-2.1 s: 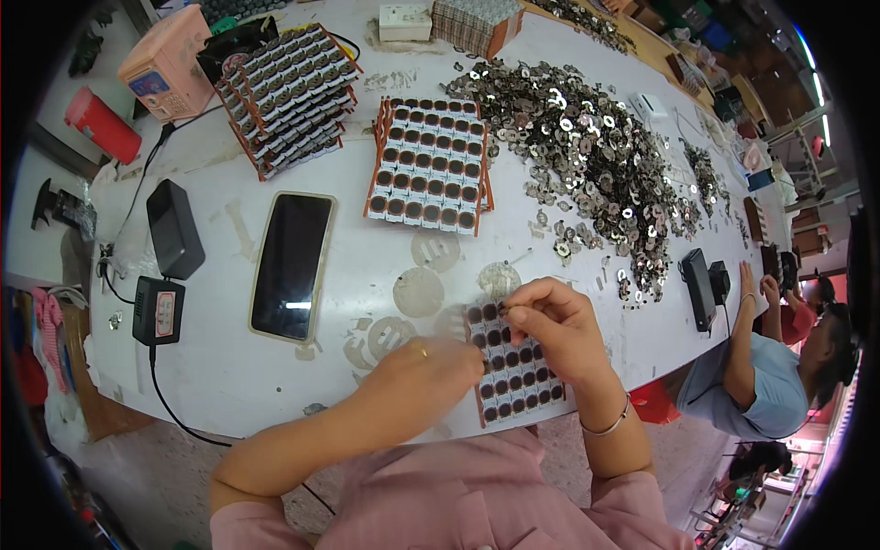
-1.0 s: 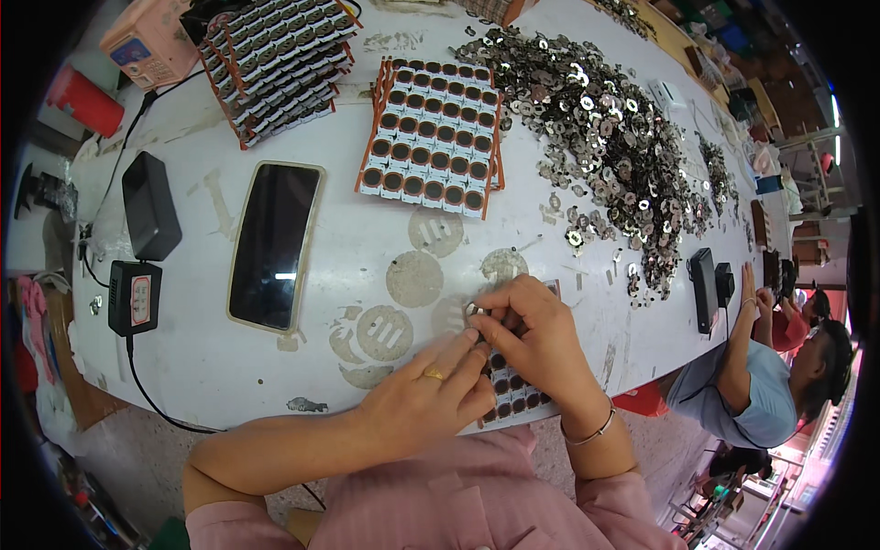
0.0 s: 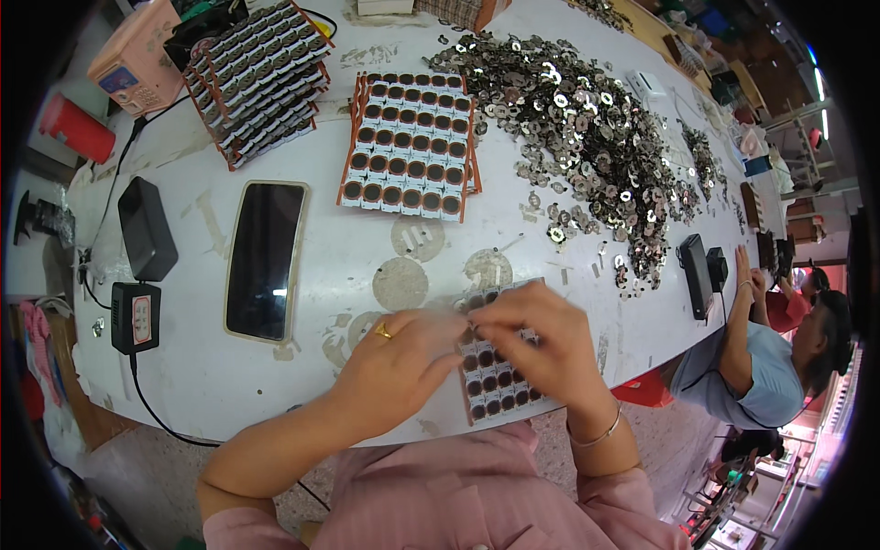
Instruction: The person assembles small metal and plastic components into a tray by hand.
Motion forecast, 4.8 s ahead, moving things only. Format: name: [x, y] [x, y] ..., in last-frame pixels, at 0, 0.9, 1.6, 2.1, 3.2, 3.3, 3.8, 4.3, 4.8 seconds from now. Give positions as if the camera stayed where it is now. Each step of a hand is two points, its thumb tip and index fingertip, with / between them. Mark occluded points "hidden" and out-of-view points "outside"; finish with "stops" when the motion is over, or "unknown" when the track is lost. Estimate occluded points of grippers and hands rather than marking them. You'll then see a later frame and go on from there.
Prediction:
small metal disc: hidden hidden [516, 290] [479, 318] [497, 316] stops
small metal disc: hidden hidden hidden hidden [555, 214] [553, 227] [514, 318] stops
left hand: [452, 366]/[459, 333] [467, 398]/[458, 347] [468, 391]/[464, 349] [465, 390]/[469, 351] [460, 384]/[460, 357] [459, 385]/[460, 357] [460, 386]/[460, 358] [463, 391]/[459, 366] [461, 388]/[459, 366]
right hand: [482, 341]/[467, 320] [485, 332]/[485, 308] [527, 278]/[510, 266] [500, 323]/[492, 310] [560, 224]/[556, 197] [549, 237]/[543, 210] [512, 319]/[505, 306] [508, 322]/[513, 305] [570, 247]/[561, 222]

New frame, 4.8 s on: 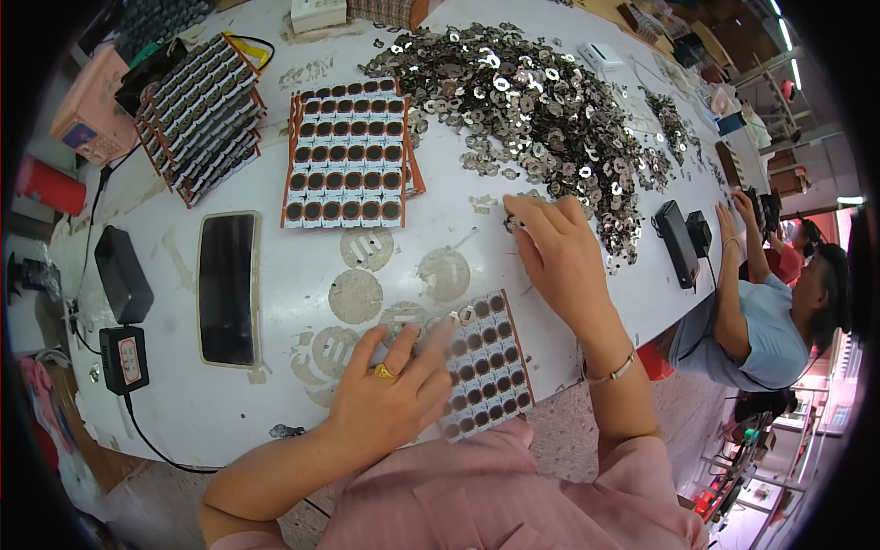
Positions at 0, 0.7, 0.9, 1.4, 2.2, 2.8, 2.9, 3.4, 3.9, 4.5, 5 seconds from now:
tray of dark round cells: [474, 370] [474, 370] [474, 370] [474, 370] [474, 370] [474, 370] [474, 370] [474, 370] [472, 364] [466, 360] [450, 361]
small metal disc: [512, 223] [484, 305] [477, 307] [475, 310] [468, 301] stops
small metal disc: hidden hidden hidden hidden hidden [504, 260] [491, 293] [486, 299] [486, 299] [480, 288] [480, 288]
left hand: [435, 391]/[428, 370] [436, 390]/[429, 367] [435, 390]/[429, 363] [437, 389]/[440, 356] [435, 389]/[437, 356] [437, 387]/[436, 352] [437, 388]/[434, 352] [450, 406]/[434, 355] [450, 406]/[432, 355] [450, 398]/[433, 345] [427, 366]/[416, 327]
right hand: [525, 233]/[512, 209] [496, 305]/[486, 289] [488, 318]/[478, 293] [482, 312]/[476, 301] [511, 277]/[511, 258] [512, 259]/[501, 246] [500, 286]/[491, 274] [489, 299]/[494, 286] [490, 307]/[495, 296] [525, 227]/[521, 200] [452, 339]/[440, 326]

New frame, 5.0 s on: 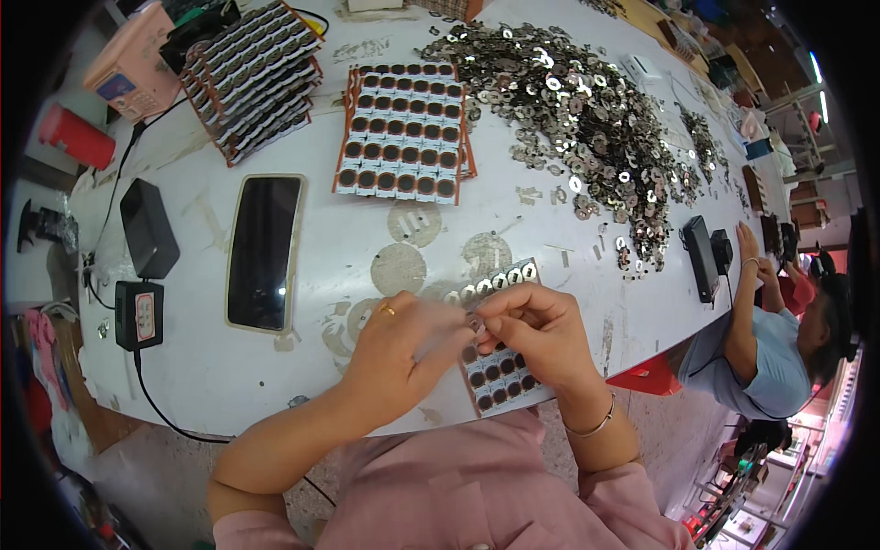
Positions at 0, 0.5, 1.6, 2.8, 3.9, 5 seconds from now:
small metal disc: [476, 326] [453, 315] [459, 328] hidden hidden hidden
left hand: [461, 348]/[455, 307] [437, 325]/[436, 310] [422, 320]/[450, 308] [437, 334]/[423, 267] [460, 378]/[458, 339] [473, 374]/[472, 333]
right hand: [488, 323]/[477, 309] [464, 322]/[451, 298] [474, 333]/[469, 324] [482, 340]/[480, 305] [484, 334]/[486, 319] [525, 309]/[508, 298]

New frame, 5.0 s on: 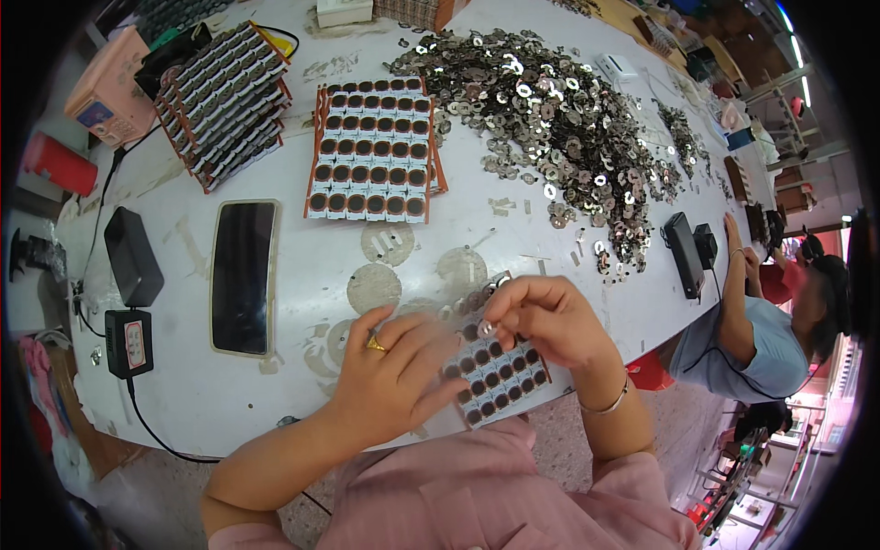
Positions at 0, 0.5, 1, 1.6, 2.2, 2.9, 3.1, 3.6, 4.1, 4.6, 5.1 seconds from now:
small metal disc: [487, 327] [464, 334] [470, 332] hidden hidden hidden hidden hidden hidden hidden hidden
small metal disc: hidden hidden hidden hidden [507, 310] [486, 327] [481, 332] hidden hidden hidden hidden
small metal disc: hidden hidden hidden hidden hidden hidden hidden hidden [510, 326] [488, 331] [490, 323]
left hand: [457, 386]/[453, 347] [448, 384]/[449, 355] [455, 395]/[451, 355] [455, 397]/[450, 357] [458, 396]/[459, 351] [458, 397]/[464, 349] [460, 398]/[466, 349] [456, 397]/[459, 353] [460, 395]/[468, 345] [461, 395]/[473, 343] [463, 392]/[473, 340]
right hand: [505, 321]/[487, 311] [488, 336]/[478, 328] [482, 339]/[483, 325] [543, 268]/[541, 239] [517, 302]/[506, 293] [491, 333]/[493, 321] [491, 341]/[495, 326] [579, 247]/[578, 221] [516, 328]/[501, 314] [499, 335]/[498, 323] [500, 331]/[502, 315]

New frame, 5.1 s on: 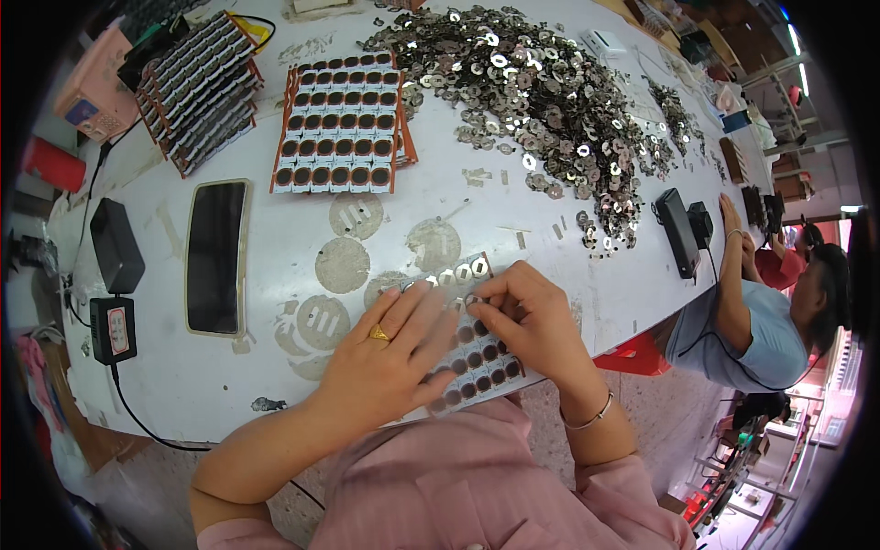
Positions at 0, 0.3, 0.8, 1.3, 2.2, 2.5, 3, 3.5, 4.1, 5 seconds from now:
tray of dark round cells: [457, 337] [447, 337] [447, 337] [447, 337] [447, 337] [447, 337] [447, 337] [447, 337] [424, 327] [436, 326]
small metal disc: [472, 301] [469, 307] [461, 297] [453, 286] stops
small metal disc: hidden hidden hidden [535, 245] [481, 295] [464, 280] stops
small metal disc: hidden hidden hidden hidden hidden hidden [520, 218] [517, 218] [484, 237] [405, 338]
left hand: [443, 373]/[451, 318] [440, 375]/[448, 321] [446, 367]/[462, 315] [444, 361]/[454, 304] [448, 374]/[459, 325] [444, 370]/[454, 322] [433, 353]/[434, 300] [412, 345]/[414, 306] [411, 345]/[410, 301] [379, 331]/[388, 305]
right hand: [480, 309]/[482, 291] [473, 318]/[476, 301] [534, 268]/[529, 246] [539, 237]/[536, 225] [486, 313]/[492, 298] [555, 218]/[556, 196] [539, 234]/[527, 209] [531, 221]/[523, 198] [503, 236]/[498, 210] [425, 341]/[419, 328]

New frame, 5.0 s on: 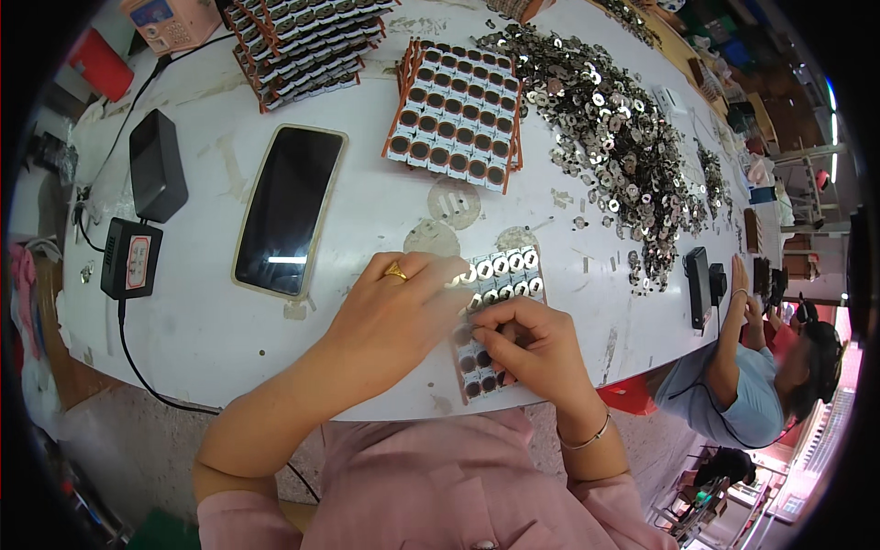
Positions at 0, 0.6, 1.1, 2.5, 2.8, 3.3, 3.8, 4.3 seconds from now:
left hand: [441, 322]/[459, 297] [437, 324]/[459, 302] [437, 324]/[459, 302] [422, 244]/[424, 237] [455, 277]/[471, 291] [457, 367]/[461, 338] [458, 403]/[446, 345] [461, 405]/[450, 344]
right hand: [482, 339]/[479, 325] [472, 351]/[464, 341] [472, 351]/[465, 341] [487, 323]/[482, 298] [478, 315]/[492, 272] [509, 325]/[512, 307] [479, 341]/[474, 328] [496, 327]/[499, 314]

